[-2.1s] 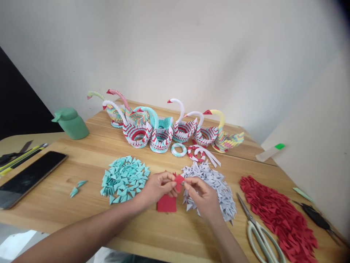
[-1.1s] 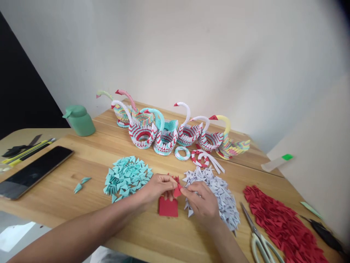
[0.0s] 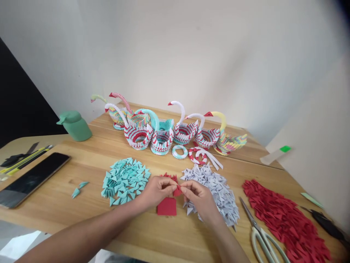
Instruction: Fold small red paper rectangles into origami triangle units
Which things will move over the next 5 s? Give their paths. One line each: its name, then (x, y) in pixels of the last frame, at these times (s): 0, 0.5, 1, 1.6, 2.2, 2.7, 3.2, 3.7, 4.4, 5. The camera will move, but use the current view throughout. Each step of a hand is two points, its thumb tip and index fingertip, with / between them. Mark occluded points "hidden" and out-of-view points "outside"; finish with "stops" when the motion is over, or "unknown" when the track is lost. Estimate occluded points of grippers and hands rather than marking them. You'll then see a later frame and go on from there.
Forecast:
small folded red paper piece: (178, 191) (177, 191) (177, 191) (180, 182) (179, 184) (180, 184) (182, 187) (180, 187) stops
right hand: (181, 187)/(180, 189) (180, 187)/(179, 190) (183, 188)/(181, 193) (182, 187)/(184, 191) (184, 187)/(186, 192) (184, 186)/(186, 192) (186, 184)/(181, 182) (184, 188)/(180, 190) (188, 183)/(183, 181) (181, 187)/(181, 194)

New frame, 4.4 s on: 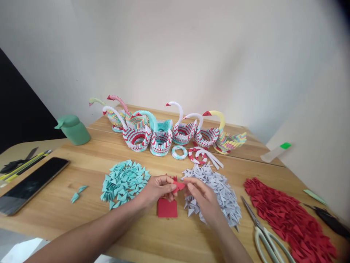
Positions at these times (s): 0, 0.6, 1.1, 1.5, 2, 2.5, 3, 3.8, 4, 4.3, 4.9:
small folded red paper piece: (179, 186) (178, 187) (178, 188) (178, 189) (178, 190) (179, 189) (180, 191) (181, 199) (182, 200) (179, 191) (181, 189)
left hand: (178, 185)/(175, 189) (178, 186)/(176, 190) (179, 186)/(176, 191) (179, 187)/(175, 191) (183, 194)/(177, 196) (182, 195)/(175, 196) (181, 195)/(180, 194) (183, 198)/(178, 201) (185, 199)/(178, 202) (182, 191)/(176, 196) (182, 190)/(175, 198)
right hand: (188, 184)/(183, 182) (181, 189)/(181, 196) (181, 189)/(180, 196) (181, 191)/(180, 197) (182, 187)/(186, 200) (184, 187)/(188, 200) (184, 187)/(188, 200) (181, 191)/(184, 202) (180, 190)/(183, 201) (182, 187)/(182, 196) (184, 186)/(188, 198)

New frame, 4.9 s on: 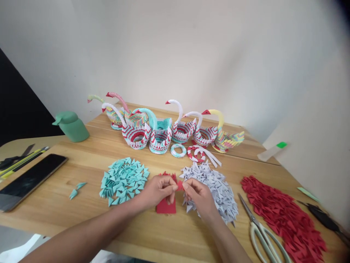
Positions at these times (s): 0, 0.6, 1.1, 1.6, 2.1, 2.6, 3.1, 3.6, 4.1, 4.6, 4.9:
small folded red paper piece: (180, 186) (178, 186) (178, 186) (178, 187) (178, 187) (176, 186) (175, 191) (178, 188) (177, 188) (179, 186) (181, 189)
left hand: (182, 186)/(174, 194) (178, 181)/(173, 187) (179, 183)/(174, 189) (179, 183)/(175, 189) (179, 183)/(175, 189) (178, 182)/(174, 189) (179, 186)/(174, 192) (175, 189)/(176, 193) (176, 191)/(175, 195) (176, 188)/(173, 196) (178, 194)/(179, 194)
right hand: (183, 182)/(187, 194) (184, 181)/(185, 194) (184, 183)/(181, 191) (182, 184)/(180, 191) (180, 185)/(180, 190) (184, 185)/(181, 187) (181, 191)/(176, 192) (181, 188)/(179, 189) (180, 190)/(179, 188) (180, 187)/(178, 184) (184, 184)/(186, 192)

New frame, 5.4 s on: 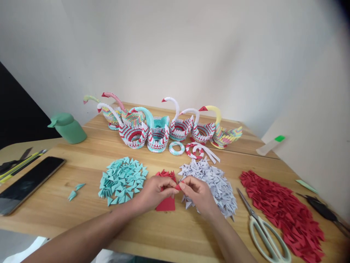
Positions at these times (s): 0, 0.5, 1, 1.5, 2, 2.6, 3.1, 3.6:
left hand: (177, 190)/(175, 194) (178, 190)/(173, 191) (180, 189)/(176, 195) (181, 189)/(175, 195) (178, 189)/(174, 190) (177, 189)/(177, 192) (175, 187)/(174, 190) (175, 184)/(174, 183)

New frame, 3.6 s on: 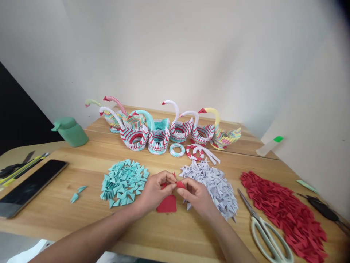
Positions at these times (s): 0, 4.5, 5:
small folded red paper piece: (180, 185) (206, 178) (198, 201)
right hand: (178, 187)/(179, 192) (204, 182)/(204, 178) unknown

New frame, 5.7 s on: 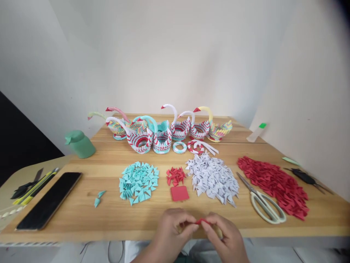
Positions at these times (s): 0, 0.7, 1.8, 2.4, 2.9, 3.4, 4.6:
small folded red paper piece: (201, 221) (192, 172) stops
left hand: (199, 225)/(199, 229) (194, 173)/(190, 177) (191, 172)/(189, 172) (189, 173)/(190, 170) (189, 172)/(192, 174) stops
right hand: (205, 221)/(205, 230) (193, 170)/(197, 178) (192, 169)/(191, 169) (193, 169)/(189, 169) stops

